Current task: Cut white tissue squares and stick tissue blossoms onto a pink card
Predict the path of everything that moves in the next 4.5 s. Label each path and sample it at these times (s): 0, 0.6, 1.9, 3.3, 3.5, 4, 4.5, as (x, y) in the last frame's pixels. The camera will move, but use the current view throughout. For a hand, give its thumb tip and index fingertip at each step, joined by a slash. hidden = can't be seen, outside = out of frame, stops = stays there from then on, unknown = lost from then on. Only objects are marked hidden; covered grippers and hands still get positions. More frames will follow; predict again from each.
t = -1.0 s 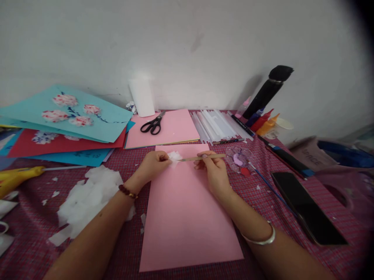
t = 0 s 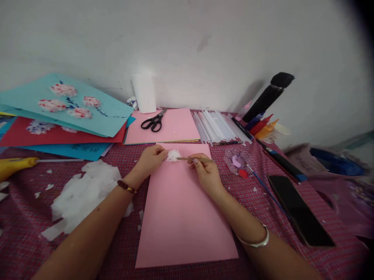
wooden paintbrush: (192, 159) (203, 159) (199, 160) (195, 159) (194, 160) (202, 158) (201, 160)
small white tissue square: hidden hidden (156, 151) (173, 157) (173, 157) hidden hidden
left hand: (169, 152)/(165, 158) (101, 120)/(110, 138) (154, 155)/(150, 155) (171, 152)/(169, 156) (170, 151)/(169, 156) (130, 118)/(133, 126) (26, 252)/(52, 227)
right hand: (194, 159)/(189, 159) (202, 156)/(199, 157) (199, 156)/(196, 159) (194, 158)/(189, 158) (194, 159)/(189, 159) (207, 155)/(204, 155) (201, 158)/(199, 158)

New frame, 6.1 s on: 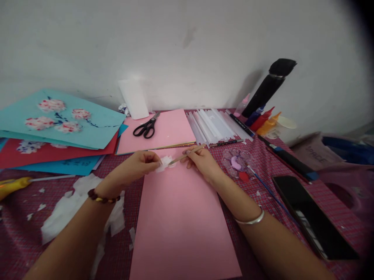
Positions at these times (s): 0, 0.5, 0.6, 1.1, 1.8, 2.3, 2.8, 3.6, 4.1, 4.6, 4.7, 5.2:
wooden paintbrush: (188, 155) (192, 155) (190, 157) (186, 160) (191, 158) (194, 158) (193, 159) (190, 160) (187, 158) (187, 161) stops
small white tissue square: hidden hidden hidden hidden hidden hidden (58, 195) (154, 167) (161, 177) (167, 166) (168, 166) (164, 166)
left hand: (160, 166)/(160, 169) (164, 167)/(163, 164) (166, 166)/(164, 163) (164, 161)/(164, 164) (120, 132)/(119, 139) outside (55, 204)/(57, 205) (153, 163)/(152, 165) (161, 171)/(161, 171) (165, 168)/(165, 168) (165, 167)/(165, 168) (159, 159)/(158, 165)
right hand: (186, 151)/(184, 153) (193, 152)/(191, 153) (191, 153)/(189, 155) (184, 158)/(183, 160) (195, 153)/(195, 155) (191, 153)/(190, 157) unknown

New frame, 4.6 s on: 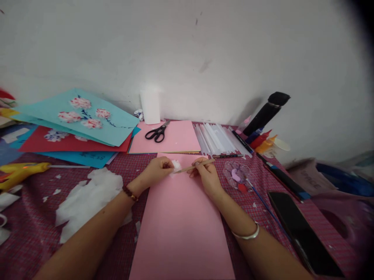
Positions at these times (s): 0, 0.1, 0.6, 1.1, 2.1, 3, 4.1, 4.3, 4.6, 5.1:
small white tissue square: hidden hidden hidden hidden hidden (71, 192) (159, 169) (166, 162) (165, 166) (173, 166)
left hand: (172, 170)/(172, 171) (172, 170)/(172, 171) (169, 161)/(167, 167) (170, 162)/(168, 167) (138, 168)/(130, 181) (70, 194)/(69, 196) (163, 163)/(162, 163) (167, 159)/(164, 155) (164, 161)/(161, 163) (160, 166)/(158, 168)

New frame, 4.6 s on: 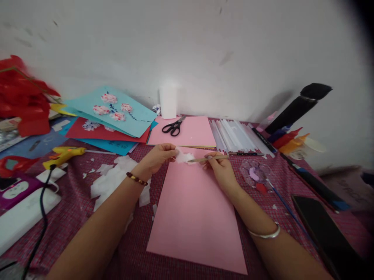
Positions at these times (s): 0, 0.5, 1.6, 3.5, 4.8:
wooden paintbrush: (208, 159) (209, 158) (211, 161) (217, 160) (209, 162)
small white tissue square: (181, 157) (188, 159) (190, 161) hidden hidden
small white tissue square: hidden hidden hidden (105, 169) (179, 152)
left hand: (180, 153)/(177, 154) (176, 158)/(174, 159) (188, 164)/(185, 166) (96, 170)/(101, 171) (179, 150)/(177, 150)
right hand: (208, 156)/(206, 158) (208, 155)/(207, 157) (211, 157)/(210, 160) (215, 157)/(214, 157) (207, 158)/(205, 162)

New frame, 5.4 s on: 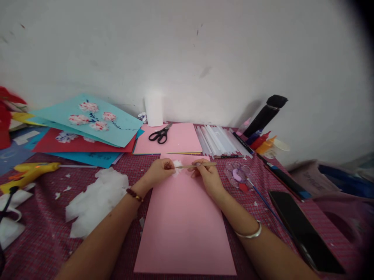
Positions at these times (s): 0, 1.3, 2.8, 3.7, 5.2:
wooden paintbrush: (196, 166) (193, 174) (198, 169) stops
left hand: (174, 172)/(173, 172) (172, 164)/(170, 167) (186, 234)/(182, 201) (192, 237)/(183, 205) (171, 166)/(168, 168)
right hand: (197, 163)/(194, 164) (193, 172)/(189, 174) (197, 166)/(193, 168) stops

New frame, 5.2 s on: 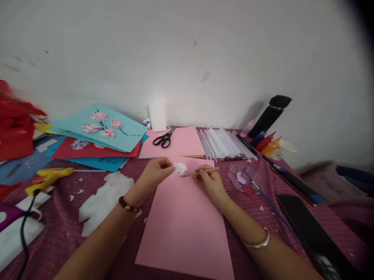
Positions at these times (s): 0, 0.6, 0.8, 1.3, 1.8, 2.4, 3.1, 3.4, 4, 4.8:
wooden paintbrush: (200, 173) (200, 170) (200, 169) (205, 170) (200, 171) (198, 174) (201, 174) (202, 174) (210, 169) (207, 169)
small white tissue square: (178, 168) (175, 172) (177, 171) (181, 171) (181, 169) (179, 168) (183, 179) (183, 178) (187, 170) (187, 171)
left hand: (173, 169)/(171, 171) (173, 172)/(173, 173) (174, 174)/(174, 174) (178, 173)/(179, 170) (179, 170)/(179, 170) (176, 168)/(177, 170) (180, 171)/(177, 173) (177, 176)/(177, 179) (185, 175)/(184, 176) (184, 169)/(183, 171)
right hand: (199, 169)/(197, 172) (199, 167)/(197, 169) (200, 166)/(197, 168) (204, 167)/(202, 169) (199, 169)/(196, 171) (196, 173)/(191, 175) (200, 171)/(198, 174) (202, 170)/(199, 173) (211, 165)/(209, 166) (207, 166)/(204, 168)

